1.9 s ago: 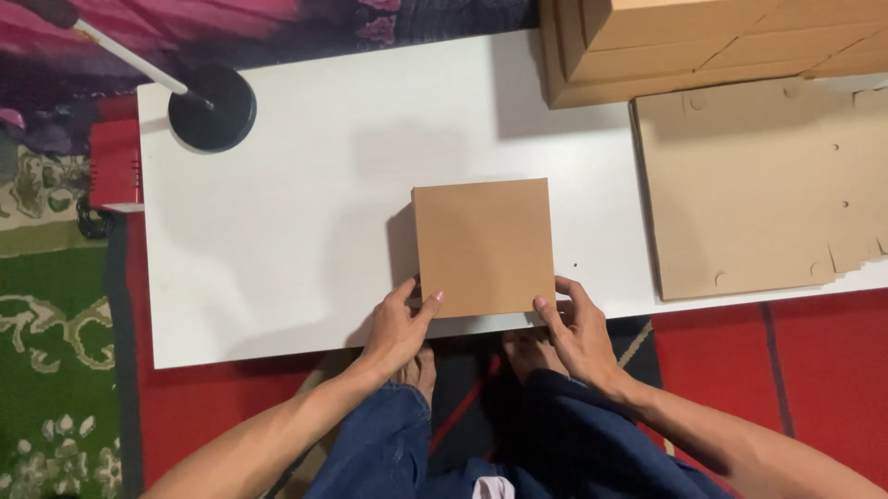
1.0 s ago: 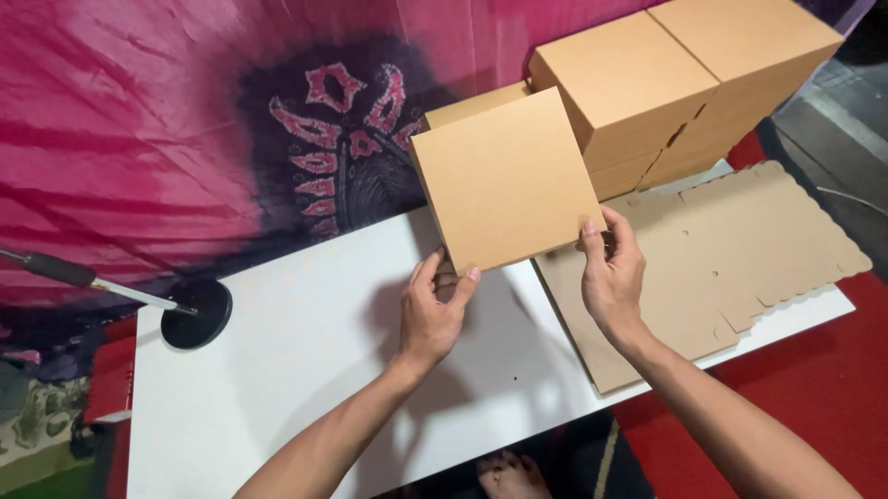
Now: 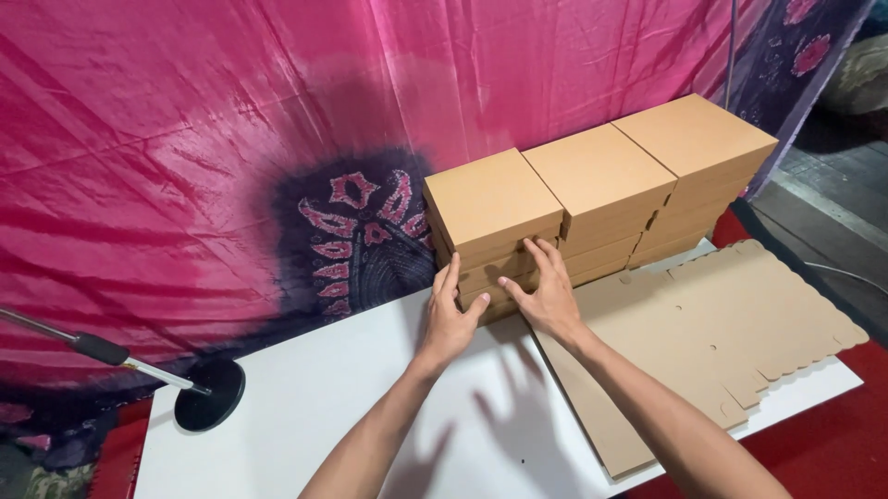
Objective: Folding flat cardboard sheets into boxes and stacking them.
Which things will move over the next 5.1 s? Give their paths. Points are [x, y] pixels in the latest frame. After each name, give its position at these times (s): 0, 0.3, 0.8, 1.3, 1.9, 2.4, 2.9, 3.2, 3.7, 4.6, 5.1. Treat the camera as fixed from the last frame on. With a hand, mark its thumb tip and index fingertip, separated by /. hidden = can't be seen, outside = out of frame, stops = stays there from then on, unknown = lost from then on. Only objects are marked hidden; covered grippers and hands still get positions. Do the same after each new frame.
flat die-cut cardboard sheet: [698, 347] [698, 347] [698, 347] [698, 347] [698, 347] [698, 347] [661, 280] [660, 277] [657, 274] [617, 305] [573, 317]
left hand: [487, 301]/[456, 256] [490, 303]/[457, 256] [527, 350]/[513, 315] [565, 412]/[565, 377] [559, 386]/[557, 349] [560, 378]/[568, 347] [572, 358]/[578, 356] [579, 348]/[583, 347] [582, 352]/[597, 343] [510, 405]/[519, 397] [461, 459]/[461, 425]
right hand: [500, 280]/[525, 239] [498, 285]/[520, 248] [539, 324]/[549, 298] [568, 373]/[582, 357] [575, 387]/[583, 356] [579, 391]/[586, 360] [592, 380]/[590, 369] [603, 382]/[604, 365] [643, 370]/[661, 343] [594, 413]/[586, 400] [525, 433]/[522, 428]

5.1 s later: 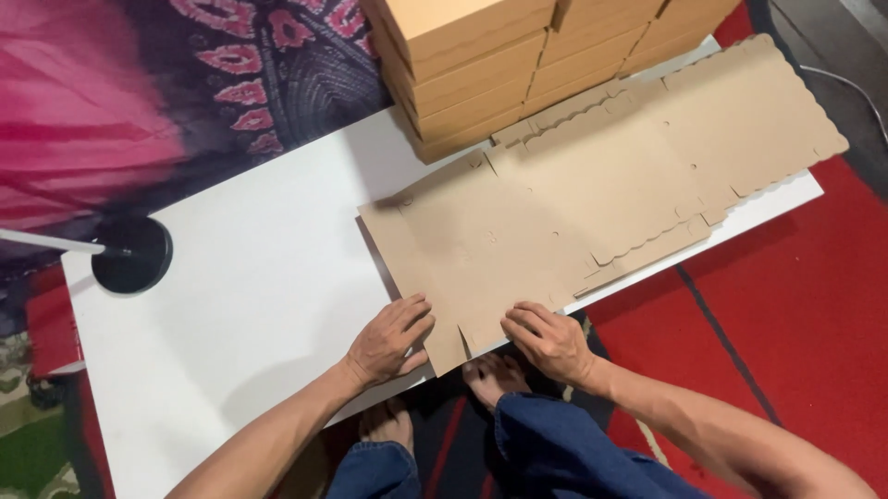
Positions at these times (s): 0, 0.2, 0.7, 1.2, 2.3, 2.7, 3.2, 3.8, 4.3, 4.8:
flat die-cut cardboard sheet: [590, 204] [572, 204] [529, 206] [511, 204] [488, 212] stops
left hand: [432, 350]/[431, 317] [407, 369]/[407, 333] [364, 375]/[365, 348] [371, 372]/[370, 346] [367, 368]/[359, 343] [370, 374]/[359, 343] [362, 367]/[362, 342] [352, 356]/[354, 342] [351, 346]/[343, 330] [347, 341]/[329, 320]
right hand: [507, 327]/[503, 320] [473, 339]/[471, 332] [422, 345]/[424, 339] [390, 372]/[380, 344] [386, 360]/[372, 340] [385, 365]/[372, 342] [382, 356]/[372, 342] [378, 345]/[369, 337] [376, 335]/[375, 330] [374, 330]/[374, 313]

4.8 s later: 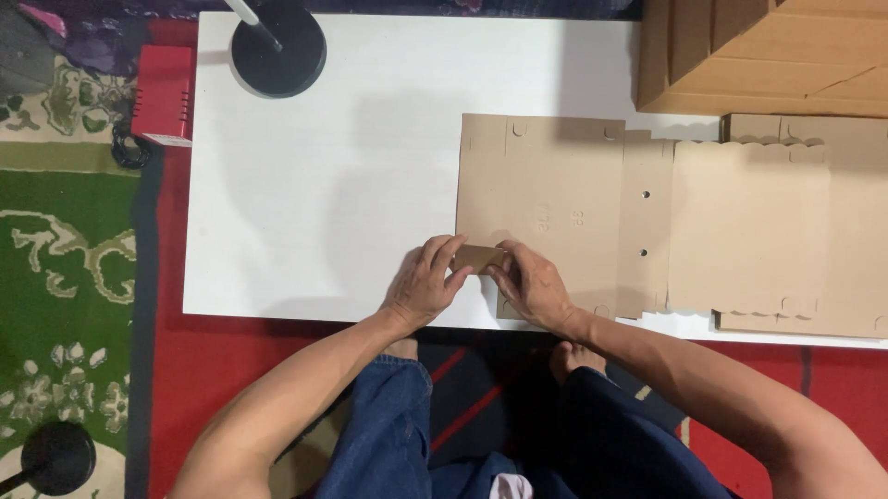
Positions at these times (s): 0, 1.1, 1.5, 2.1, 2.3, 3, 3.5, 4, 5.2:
flat die-cut cardboard sheet: [691, 226] [692, 226] [690, 228] [690, 227] [689, 228] [691, 231] [691, 234] [688, 232] [659, 219]
left hand: [470, 269]/[463, 239] [470, 271]/[467, 230] [472, 273]/[470, 234] [474, 271]/[472, 236] [470, 272]/[474, 237] [461, 272]/[468, 240] [461, 277]/[465, 242] [450, 283]/[457, 247] [427, 284]/[439, 243]
right hand: [492, 271]/[500, 254] [487, 274]/[497, 233] [486, 274]/[491, 243] [482, 272]/[495, 244] [483, 271]/[494, 244] [481, 274]/[492, 243] [478, 276]/[491, 245] [471, 279]/[486, 250] [470, 278]/[472, 247]

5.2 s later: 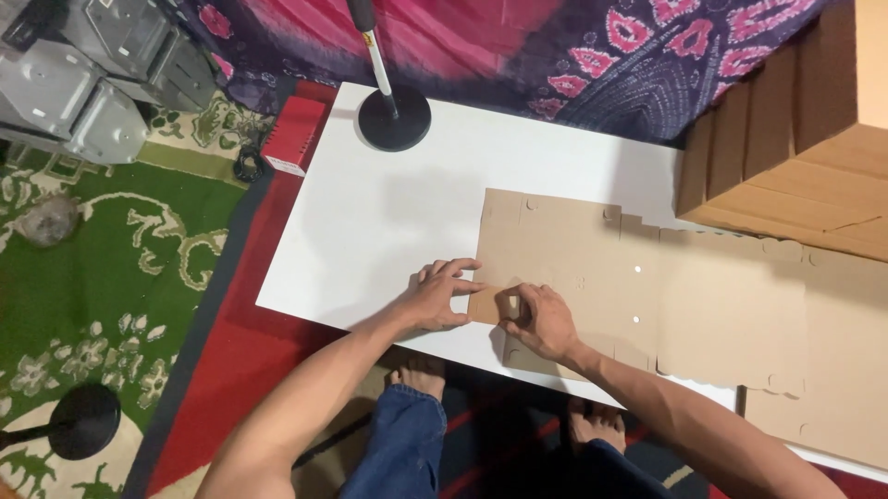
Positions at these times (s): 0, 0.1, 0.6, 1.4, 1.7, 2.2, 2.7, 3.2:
right hand: [504, 326]/[509, 298] [497, 325]/[507, 299] [480, 321]/[502, 295] [484, 319]/[499, 290] [482, 321]/[497, 290] [484, 318]/[498, 290] [480, 317]/[498, 287] [487, 318]/[499, 287]

